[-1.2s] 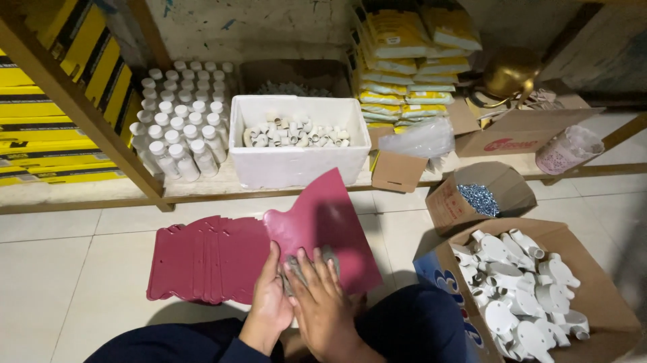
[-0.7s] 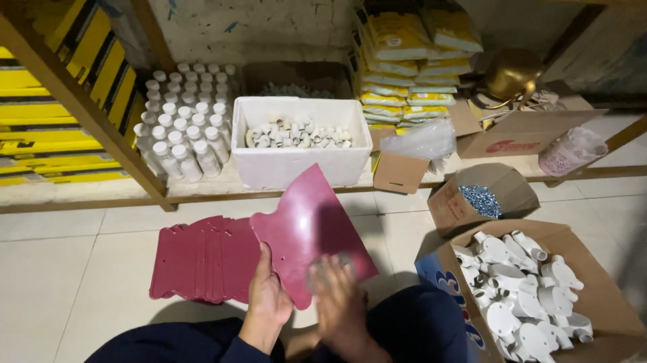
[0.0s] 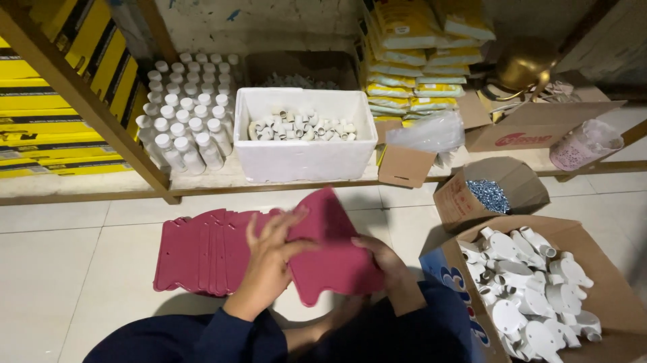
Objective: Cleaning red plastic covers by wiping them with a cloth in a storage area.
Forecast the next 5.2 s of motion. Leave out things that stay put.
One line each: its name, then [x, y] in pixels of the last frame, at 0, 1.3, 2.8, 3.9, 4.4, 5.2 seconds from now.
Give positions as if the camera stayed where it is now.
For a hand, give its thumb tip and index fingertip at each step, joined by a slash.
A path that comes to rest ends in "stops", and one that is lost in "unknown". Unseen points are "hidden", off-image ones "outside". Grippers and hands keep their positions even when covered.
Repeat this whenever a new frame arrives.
red plastic cover: [329, 247] [251, 248] stops
red plastic cover: hidden [311, 243] [333, 244] [330, 246] [343, 249] [335, 245]
small grey cloth: hidden [340, 249] [349, 247] [326, 244] [317, 232] [343, 233]
left hand: [288, 261]/[313, 243] [279, 250]/[273, 243] [334, 262]/[313, 256] [311, 273]/[312, 239] [324, 284]/[328, 250] [303, 251]/[310, 247]
right hand: [353, 240]/[336, 237] [331, 251]/[340, 243] [342, 239]/[350, 237] [332, 251]/[327, 241] [311, 251]/[305, 222] [323, 250]/[330, 219]

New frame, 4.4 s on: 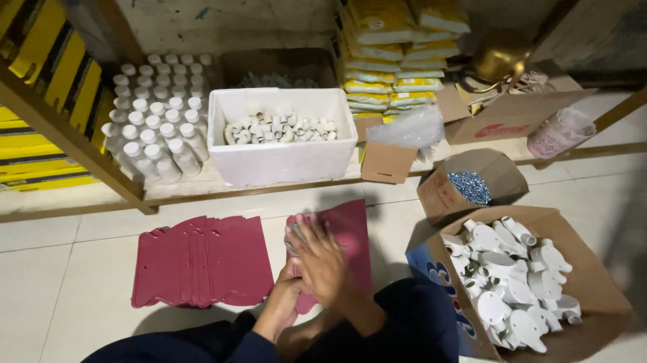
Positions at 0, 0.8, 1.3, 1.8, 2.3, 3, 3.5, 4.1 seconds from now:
red plastic cover: [330, 252] [320, 249] [305, 234] [279, 225] [316, 278] [310, 278] [315, 280] [306, 260]
small grey cloth: [301, 237] [328, 235] [346, 249] [378, 242] [349, 244] [296, 249] [314, 232] [305, 272]
left hand: [312, 288]/[315, 253] [288, 257]/[296, 251] [267, 248]/[290, 237] [237, 245]/[247, 226] [277, 266]/[281, 253] [261, 259]/[293, 243] [273, 261]/[295, 252] [263, 255]/[293, 244]
right hand: [297, 257]/[288, 228] [308, 254]/[315, 222] [327, 268]/[334, 237] [375, 252]/[372, 238] [349, 260]/[341, 255] [288, 272]/[276, 242] [301, 255]/[294, 221] [288, 293]/[282, 256]

